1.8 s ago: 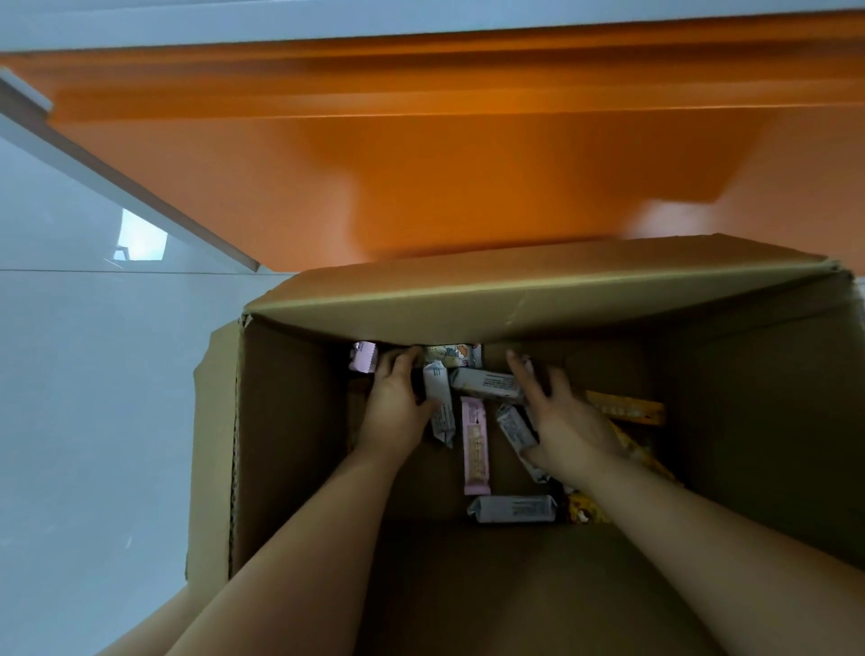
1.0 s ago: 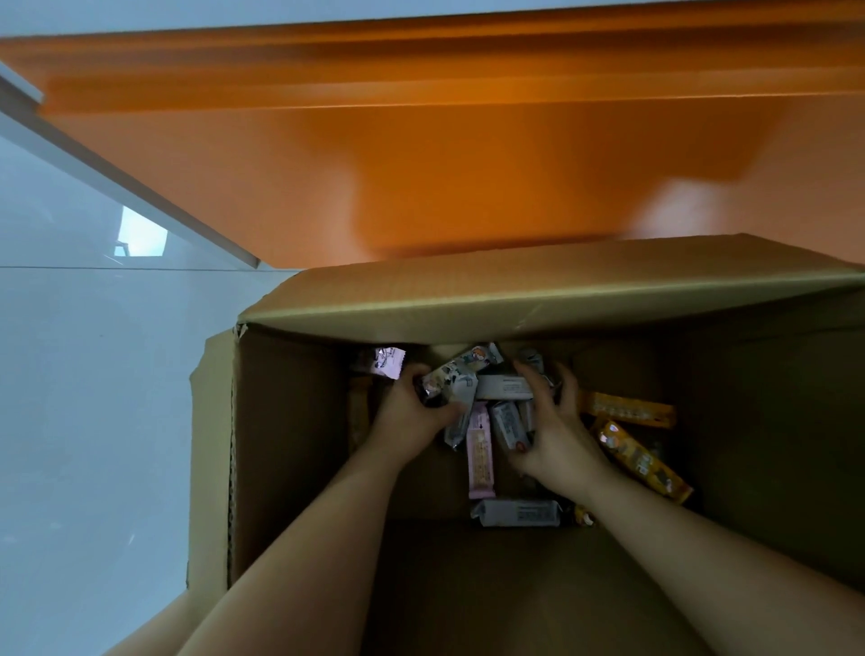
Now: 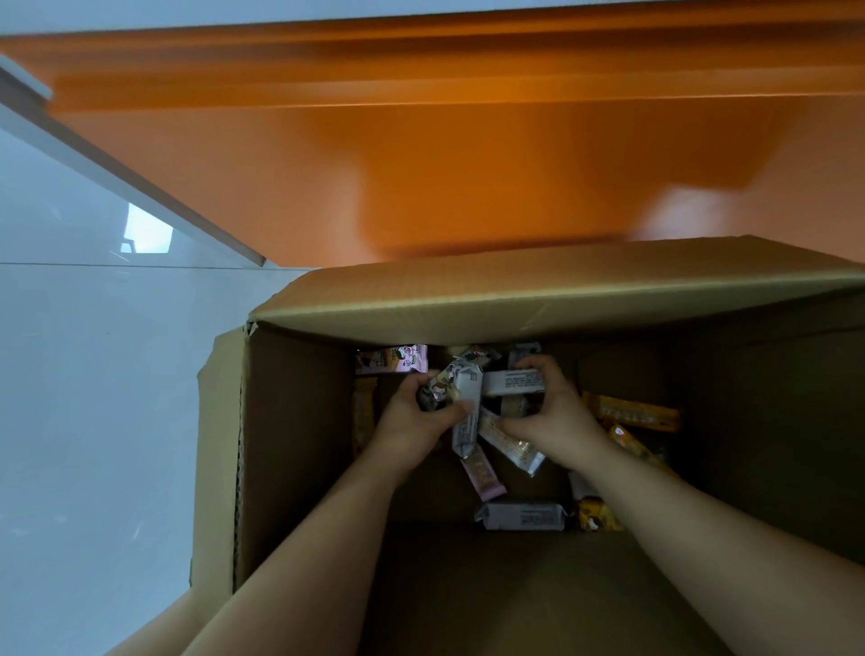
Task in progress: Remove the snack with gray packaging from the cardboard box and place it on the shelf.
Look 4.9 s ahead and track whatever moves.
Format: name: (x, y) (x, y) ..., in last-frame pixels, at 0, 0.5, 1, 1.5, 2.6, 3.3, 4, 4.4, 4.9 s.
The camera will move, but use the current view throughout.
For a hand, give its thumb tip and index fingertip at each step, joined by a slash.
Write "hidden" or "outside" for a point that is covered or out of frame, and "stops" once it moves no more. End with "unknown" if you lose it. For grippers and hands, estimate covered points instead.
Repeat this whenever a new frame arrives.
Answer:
bunch of gray snack packets: (481, 399) (501, 410) (682, 590) hidden hidden hidden hidden hidden hidden
left hand: (469, 407)/(447, 378) (504, 423)/(455, 382) outside/(460, 498) unknown
right hand: (494, 422)/(510, 367) (516, 439)/(535, 378) (687, 611)/(813, 418) unknown

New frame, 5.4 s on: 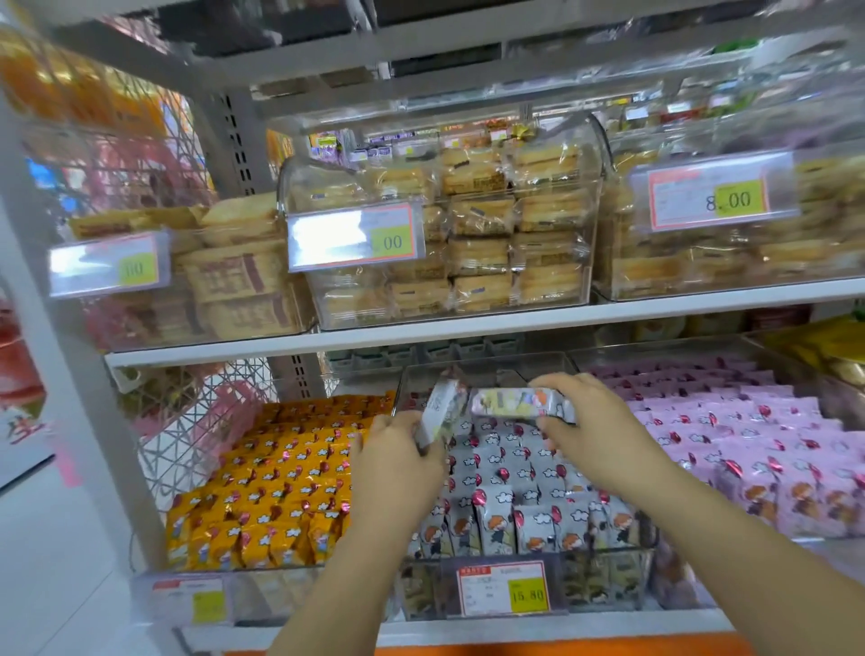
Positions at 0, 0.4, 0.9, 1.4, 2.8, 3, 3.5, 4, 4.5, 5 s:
bunch of gray snack packets: (489, 406) (459, 453) (453, 505) (424, 519) (434, 531) (435, 539) (464, 487) (489, 440) (460, 415) (395, 485)
left hand: (438, 432)/(429, 412) (432, 493)/(415, 456) (445, 550)/(411, 516) (409, 529)/(405, 522) (399, 522)/(397, 473) (400, 517)/(402, 469) (423, 482)/(438, 462) (395, 458)/(403, 453) (392, 472)/(399, 466) (350, 453)/(357, 454)
right hand: (541, 413)/(523, 383) (461, 452)/(463, 406) (455, 520)/(452, 463) (416, 502)/(410, 464) (422, 534)/(415, 499) (424, 532)/(418, 501) (481, 427)/(480, 396) (522, 402)/(499, 395) (472, 435)/(466, 405) (400, 480)/(396, 438)

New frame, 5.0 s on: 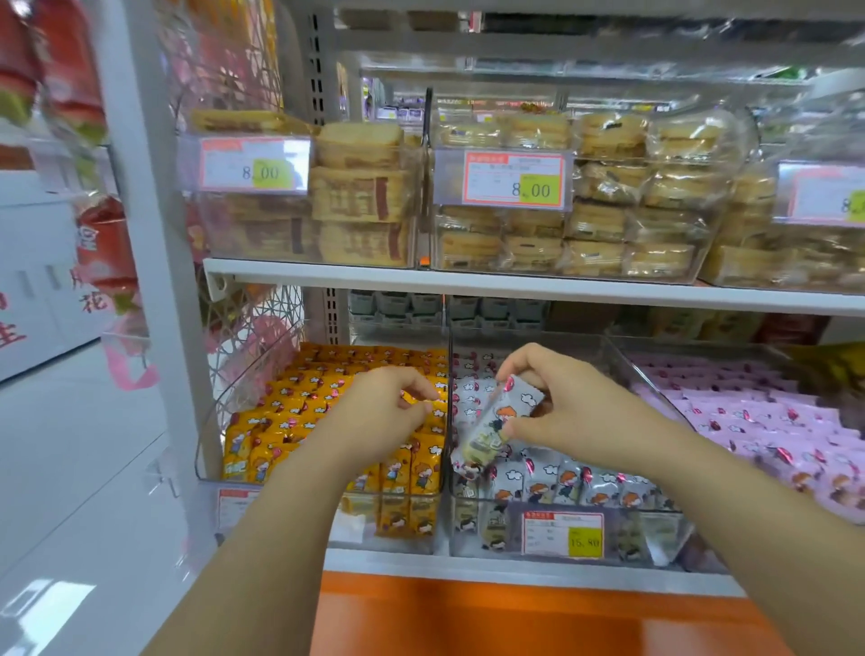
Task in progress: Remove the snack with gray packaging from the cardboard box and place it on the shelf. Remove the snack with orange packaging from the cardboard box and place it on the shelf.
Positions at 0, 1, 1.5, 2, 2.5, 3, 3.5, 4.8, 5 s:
left hand: (431, 394)/(439, 395) (512, 581)/(534, 573) outside outside outside outside outside outside outside
right hand: (494, 422)/(495, 383) (565, 651)/(539, 631) outside outside outside outside outside outside outside

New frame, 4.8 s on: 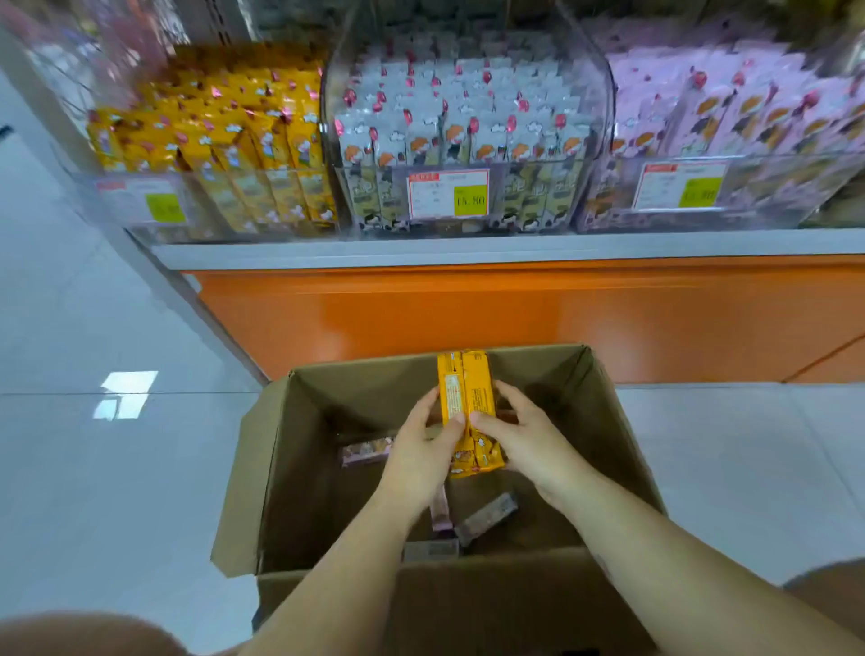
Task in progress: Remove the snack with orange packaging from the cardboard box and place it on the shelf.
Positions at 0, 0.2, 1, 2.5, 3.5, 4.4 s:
bunch of orange snack packets: (469, 410) (444, 378) (117, 22) (103, 77) (45, 64) (198, 74)
left hand: (465, 412)/(457, 384) (441, 380)/(428, 334) (51, 40)/(49, 32) (112, 139)/(80, 108) (41, 95)/(10, 45) (127, 132)/(99, 66)
right hand: (462, 409)/(479, 375) (440, 378)/(461, 322) (196, 63)/outside (137, 73)/outside (96, 70)/(80, 24) (222, 102)/(239, 75)

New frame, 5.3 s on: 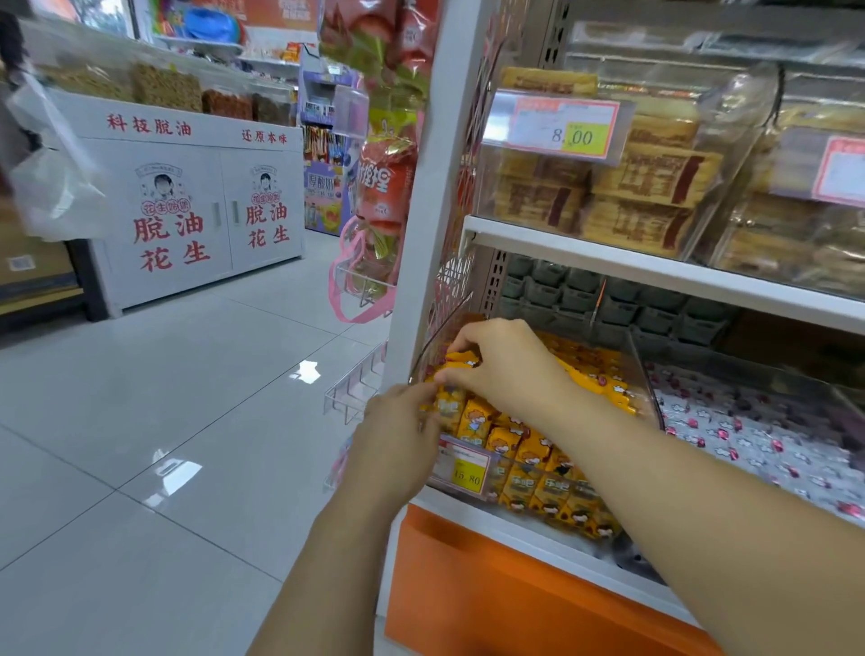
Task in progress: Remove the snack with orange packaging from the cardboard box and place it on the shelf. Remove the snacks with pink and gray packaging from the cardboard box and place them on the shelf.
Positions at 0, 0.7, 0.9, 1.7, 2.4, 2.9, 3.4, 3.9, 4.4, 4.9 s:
bunch of orange snack packets: (459, 372) (554, 374) (558, 378) (465, 350) (440, 330) (433, 380) (427, 400) (438, 406) (438, 406) hidden
left hand: (431, 404)/(445, 379) (452, 405)/(468, 366) (447, 411)/(465, 368) (440, 365)/(430, 333) (384, 351)/(376, 330) (395, 404)/(408, 382) (415, 396)/(426, 371) (422, 437)/(423, 376) outside outside
right hand: (429, 369)/(447, 357) (566, 404)/(560, 357) (587, 389)/(575, 352) (483, 354)/(473, 309) (416, 354)/(444, 292) (424, 383)/(435, 371) (429, 417)/(424, 386) (465, 444)/(458, 375) outside outside

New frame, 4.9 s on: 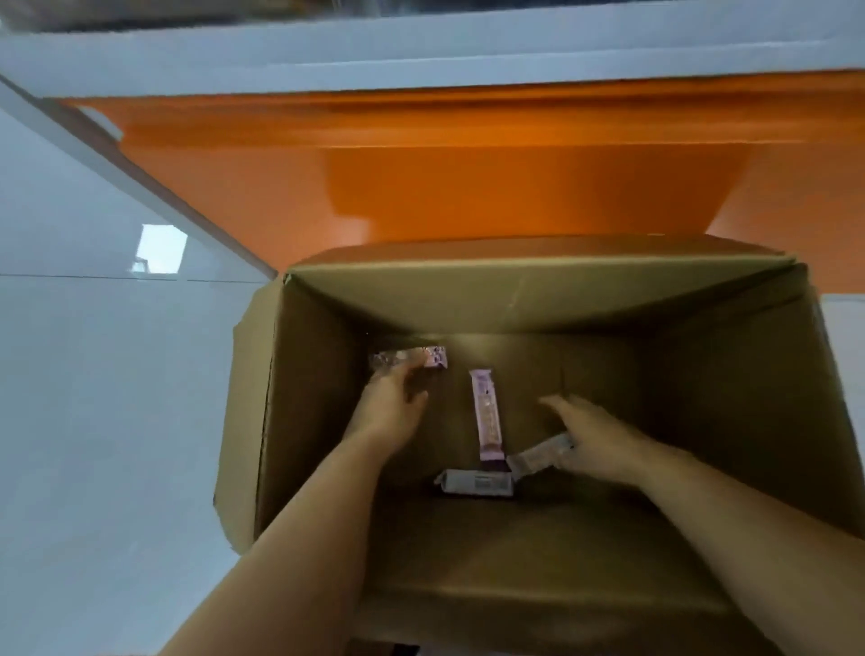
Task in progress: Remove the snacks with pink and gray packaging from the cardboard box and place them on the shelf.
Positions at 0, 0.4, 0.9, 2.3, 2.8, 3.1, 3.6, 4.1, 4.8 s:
pair of pink snack packets: (487, 414) (487, 414) (487, 414) (471, 377) (469, 367) (481, 364) (497, 287) hidden hidden
pair of gray snack packets: (511, 468) (539, 428) (507, 389) (521, 376) (536, 367) (556, 357) (747, 297) hidden hidden
left hand: (424, 387)/(425, 351) (406, 388)/(407, 347) (432, 419)/(430, 416) (491, 403)/(468, 345) (489, 403)/(464, 332) (497, 398)/(464, 323) (559, 371)/(471, 251) unknown
right hand: (544, 457)/(534, 391) (559, 436)/(556, 419) (503, 430)/(503, 416) (507, 413)/(532, 344) (543, 394)/(560, 347) (558, 390)/(576, 336) (686, 356)/(758, 217) unknown

